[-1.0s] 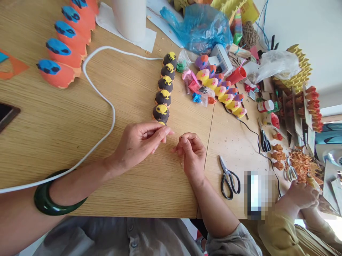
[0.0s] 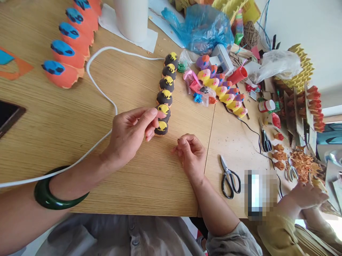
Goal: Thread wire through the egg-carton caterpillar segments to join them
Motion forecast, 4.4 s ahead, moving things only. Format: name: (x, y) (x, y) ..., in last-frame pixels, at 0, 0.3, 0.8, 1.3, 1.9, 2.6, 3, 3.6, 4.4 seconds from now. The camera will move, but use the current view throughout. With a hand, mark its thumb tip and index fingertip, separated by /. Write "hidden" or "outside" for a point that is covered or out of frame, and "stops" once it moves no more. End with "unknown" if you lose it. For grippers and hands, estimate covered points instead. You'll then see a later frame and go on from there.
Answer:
left hand: (160, 108)/(163, 120) (167, 118)/(170, 128) (176, 141)/(178, 143) (178, 141)/(181, 136) (177, 142)/(180, 139) (176, 138)/(176, 140) (178, 138)/(180, 134) (175, 136)/(178, 137) (175, 139)/(180, 137)

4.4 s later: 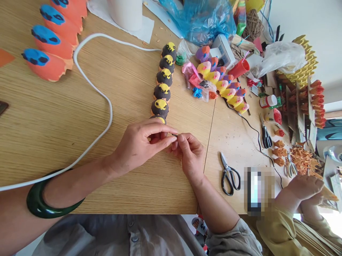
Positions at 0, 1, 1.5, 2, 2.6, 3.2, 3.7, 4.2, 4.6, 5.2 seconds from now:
left hand: (173, 136)/(178, 134) (173, 134)/(179, 128) (172, 134)/(176, 133) (174, 138)/(176, 134) (172, 135)/(175, 135) (171, 135)/(174, 136) (170, 132)/(178, 130) (172, 133)/(175, 137) (174, 135)/(173, 141) (173, 134)/(172, 140)
right hand: (179, 135)/(174, 145) (181, 135)/(177, 141) (181, 134)/(175, 141) (180, 133)/(173, 140) (178, 133)/(172, 142) (176, 135)/(177, 137) (180, 132)/(178, 137) (181, 133)/(179, 138) (178, 134)/(177, 138) (179, 134)/(176, 137)

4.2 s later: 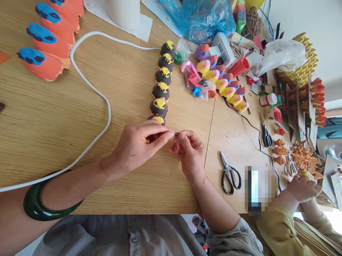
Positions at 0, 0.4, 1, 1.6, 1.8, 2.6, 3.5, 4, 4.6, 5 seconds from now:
small thin black piece: (176, 134) (176, 135) (175, 134) (175, 134) (174, 134) (161, 135) (161, 132) (158, 130) stops
left hand: (172, 132)/(174, 137) (174, 135)/(173, 141) (172, 134)/(172, 140) (173, 134)/(172, 138) (172, 134)/(173, 137) (159, 133)/(156, 137) (150, 123)/(148, 130) (151, 131)/(158, 114) (155, 128)/(159, 114) (155, 127)/(159, 114)
right hand: (180, 132)/(178, 137) (177, 134)/(176, 138) (178, 133)/(176, 137) (179, 133)/(176, 139) (180, 131)/(175, 136) (166, 136)/(165, 137) (161, 132)/(161, 138) (158, 127)/(159, 134) stops

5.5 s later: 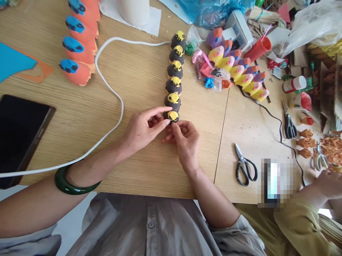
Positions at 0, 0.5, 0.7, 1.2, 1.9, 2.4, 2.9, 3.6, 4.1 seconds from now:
left hand: (170, 121)/(172, 110) (171, 120)/(172, 109) (172, 121)/(173, 110) (172, 121)/(172, 110) (172, 120)/(173, 109) (173, 120)/(171, 107) (163, 108)/(179, 110) (171, 109)/(172, 107) (195, 124)/(201, 119)
right hand: (171, 120)/(174, 126) (174, 118)/(174, 126) (175, 118)/(174, 126) (174, 119)/(174, 126) (174, 120)/(175, 126) (182, 121)/(180, 125) (173, 131)/(169, 121) (196, 119)/(195, 118) (201, 119)/(197, 133)

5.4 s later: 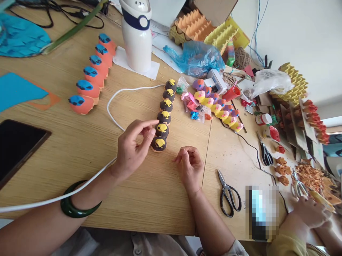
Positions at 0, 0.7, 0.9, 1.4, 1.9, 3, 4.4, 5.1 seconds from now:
black and yellow egg-carton strip: (165, 113) (165, 113) (164, 113) (164, 112) (161, 107) (153, 156) (61, 57) (51, 52)
left hand: (154, 129)/(159, 123) (163, 147)/(158, 117) (163, 146)/(158, 117) (163, 144)/(159, 117) (162, 140)/(155, 113) (132, 187)/(126, 160) (76, 87)/(39, 67) (59, 89)/outside
right hand: (182, 149)/(181, 153) (178, 147)/(179, 146) (178, 147)/(179, 146) (178, 146)/(179, 146) (177, 146)/(176, 146) (177, 146)/(175, 146) stops

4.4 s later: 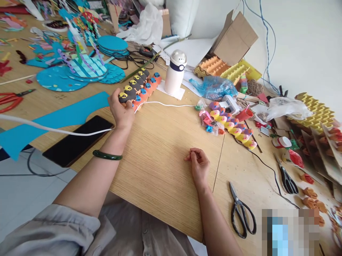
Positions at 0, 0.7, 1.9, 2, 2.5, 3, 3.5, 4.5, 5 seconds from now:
yellow and pink egg-carton strip: (233, 129) (233, 129) (233, 129) (233, 129) (233, 129) (233, 129) (233, 129) (244, 134) (184, 163)
left hand: (131, 101)/(117, 89) (121, 102)/(100, 83) (136, 107)/(110, 89) (139, 108)/(116, 86) (198, 154)/(201, 149) (195, 147)/(195, 149) (192, 142)/(189, 149) (187, 137)/(185, 142) (182, 130)/(183, 132)
right hand: (191, 151)/(190, 150) (191, 151)/(189, 151) (190, 152)/(188, 151) (190, 152)/(190, 151) (204, 148)/(197, 153) (201, 147)/(196, 153) (233, 136)/(236, 127) (240, 140)/(244, 135) (180, 163)/(184, 160)

